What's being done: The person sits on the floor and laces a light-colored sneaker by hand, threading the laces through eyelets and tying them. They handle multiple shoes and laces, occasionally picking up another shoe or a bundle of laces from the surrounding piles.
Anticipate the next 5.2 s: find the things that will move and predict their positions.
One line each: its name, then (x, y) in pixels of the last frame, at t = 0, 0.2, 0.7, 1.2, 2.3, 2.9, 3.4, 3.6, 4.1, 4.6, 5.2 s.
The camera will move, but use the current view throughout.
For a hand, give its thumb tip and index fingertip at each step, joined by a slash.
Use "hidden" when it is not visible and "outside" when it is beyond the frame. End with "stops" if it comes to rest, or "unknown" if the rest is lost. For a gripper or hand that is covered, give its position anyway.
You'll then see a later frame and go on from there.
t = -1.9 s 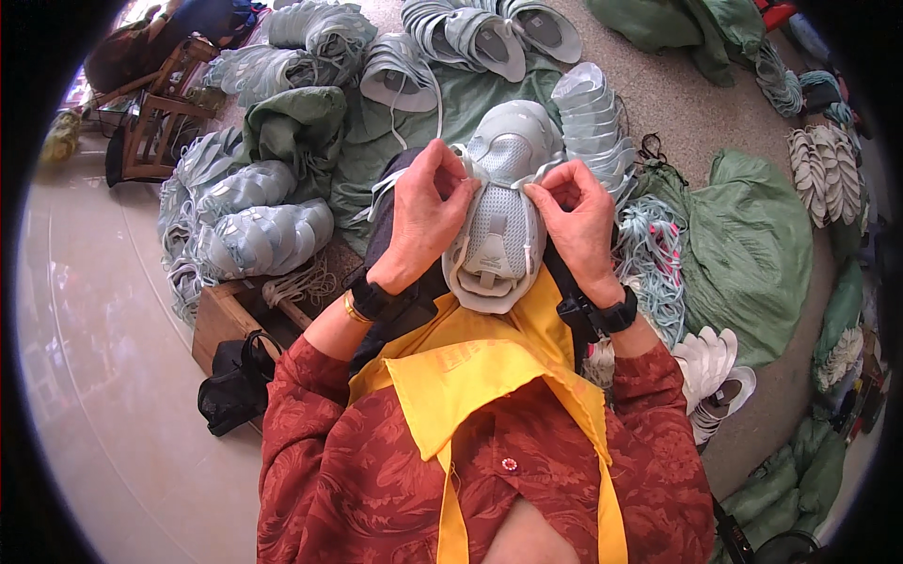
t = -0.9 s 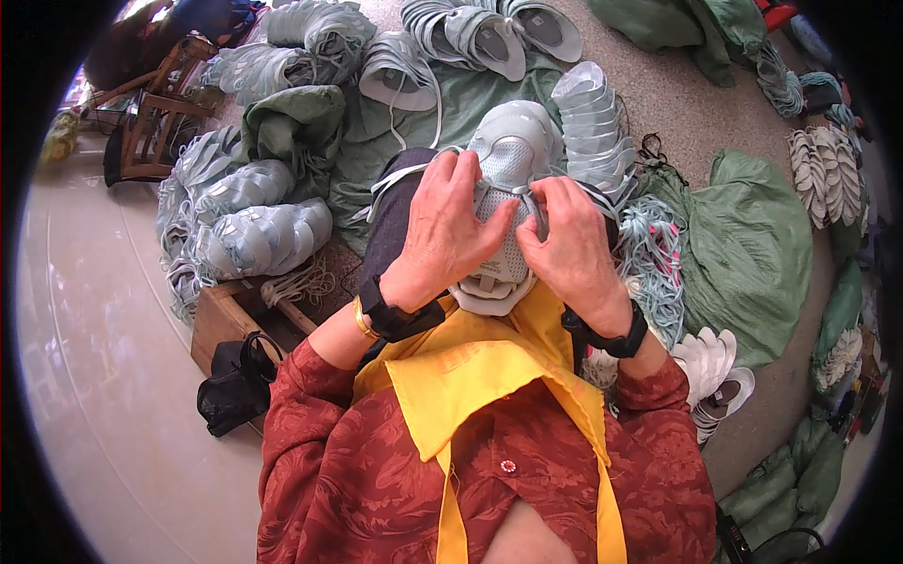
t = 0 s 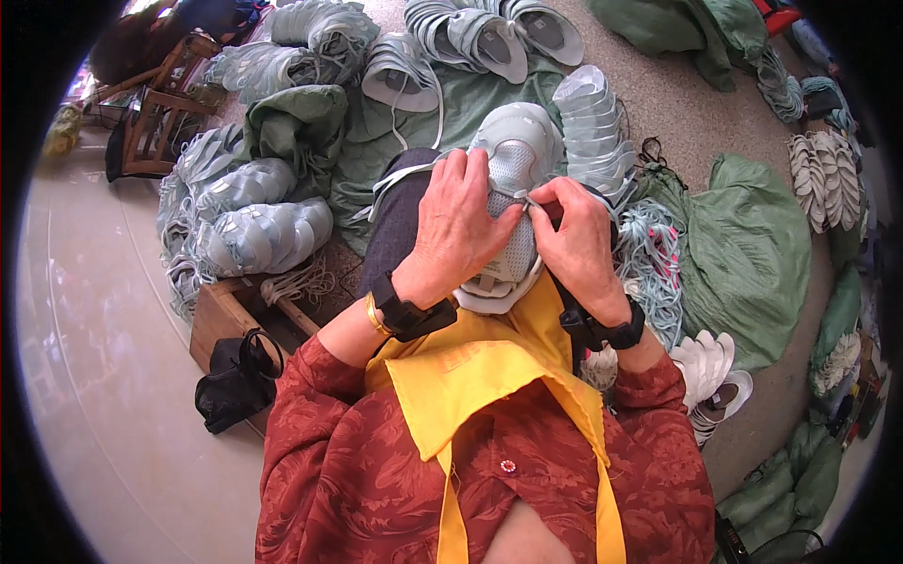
pale blue-grey sneaker upper: (508, 202) (509, 201) (507, 202) (503, 208) (498, 179) (499, 175) (499, 204) (504, 209) (503, 213) (503, 221) (503, 221)
pale blue flat shoelace: (511, 196) (512, 196) (506, 192) (501, 187) (485, 183) (485, 183) (500, 191) (498, 196) (490, 249) (526, 231) (553, 215)
left hand: (511, 206)/(484, 175) (510, 206)/(483, 176) (512, 202)/(479, 176) (477, 211)/(473, 183) (471, 201)/(475, 185) (470, 195)/(472, 186) (468, 202)/(467, 189) (470, 206)/(467, 191) (474, 199)/(468, 188) (491, 208)/(485, 190) (530, 195)/(528, 191)
right hand: (537, 208)/(541, 199) (535, 208)/(542, 200) (532, 210)/(526, 197) (525, 206)/(527, 199) (502, 209)/(497, 196) (487, 199)/(492, 189) (499, 230)/(503, 227) (520, 252)/(531, 251) (579, 282)/(590, 274) (548, 189)/(549, 175) (587, 147)/(567, 133)

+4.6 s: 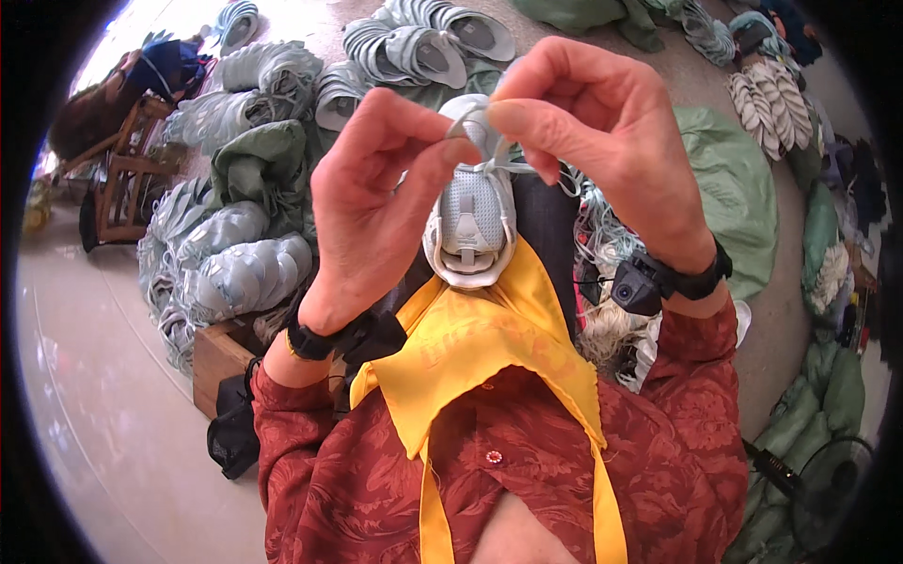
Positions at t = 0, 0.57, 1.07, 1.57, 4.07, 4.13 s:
pale blue flat shoelace: (491, 161) (510, 145) (503, 147) (492, 155) (582, 185) (582, 184)
left hand: (459, 154)/(451, 139) (488, 135)/(485, 133) (500, 105)/(493, 113) (494, 106)/(484, 114) (443, 174)/(429, 173) (440, 172)/(425, 171)
right hand: (499, 119)/(498, 111) (521, 84)/(505, 81) (525, 55)/(501, 57) (498, 99)/(492, 88) unknown

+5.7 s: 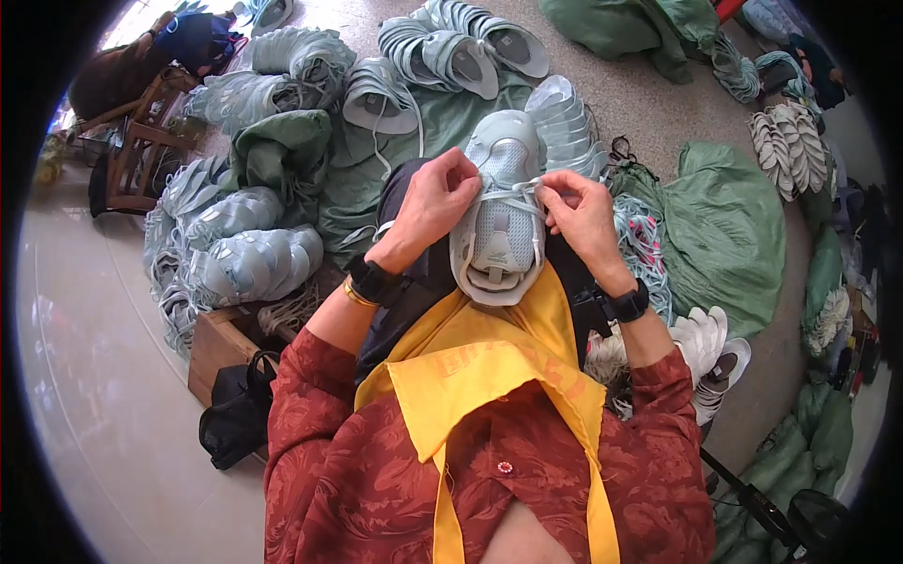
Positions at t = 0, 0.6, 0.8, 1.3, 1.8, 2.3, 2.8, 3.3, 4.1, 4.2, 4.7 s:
left hand: (481, 180)/(472, 182) (489, 178)/(477, 190) (486, 177)/(474, 191) (482, 178)/(472, 190) (481, 181)/(476, 181) (478, 183)/(480, 176) (476, 207)/(468, 202) (481, 210)/(468, 204) (402, 226)/(394, 220) (407, 230)/(399, 222) (427, 210)/(419, 204)
right hand: (537, 187)/(536, 186) (537, 170)/(543, 198) (535, 167)/(540, 198) (541, 165)/(537, 195) (539, 218)/(543, 223) (554, 223)/(557, 228) (571, 234)/(574, 235) (533, 193)/(536, 191) (536, 209)/(537, 198) (534, 218)/(539, 206) (533, 209)/(537, 206)

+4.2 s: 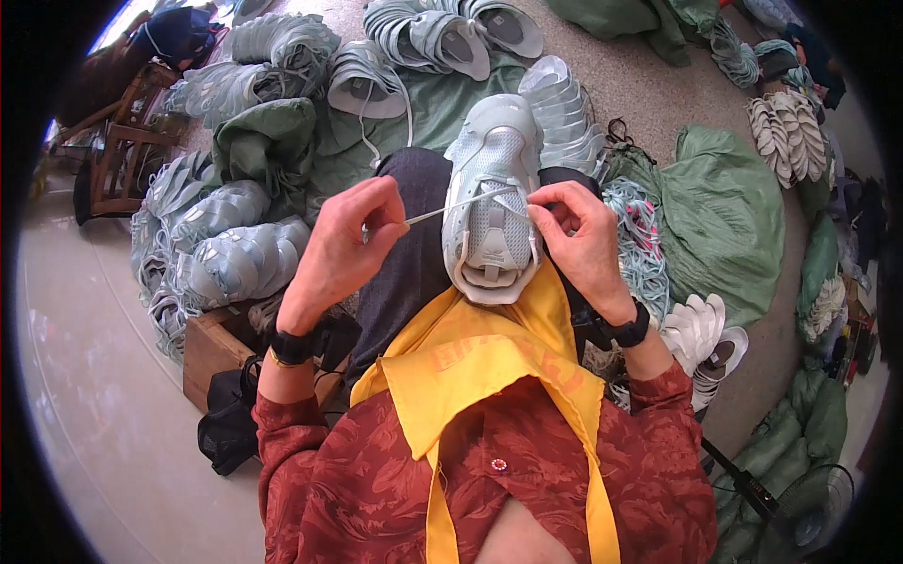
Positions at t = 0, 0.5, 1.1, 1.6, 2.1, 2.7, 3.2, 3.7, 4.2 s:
left hand: (397, 227)/(388, 220) (418, 205)/(409, 200) (335, 215)/(325, 211) (213, 222)/(207, 222) (157, 227)/(154, 234) (160, 231)/(159, 228) (168, 122)/(166, 122) (408, 228)/(392, 230) (439, 207)/(429, 206)
right hand: (532, 210)/(537, 198) (531, 201)/(536, 198) (632, 221)/(634, 217) (715, 262)/(715, 258) (726, 277)/(725, 272) (711, 278)/(710, 274) (691, 210)/(689, 214) (614, 252)/(605, 245) (553, 229)/(542, 222)

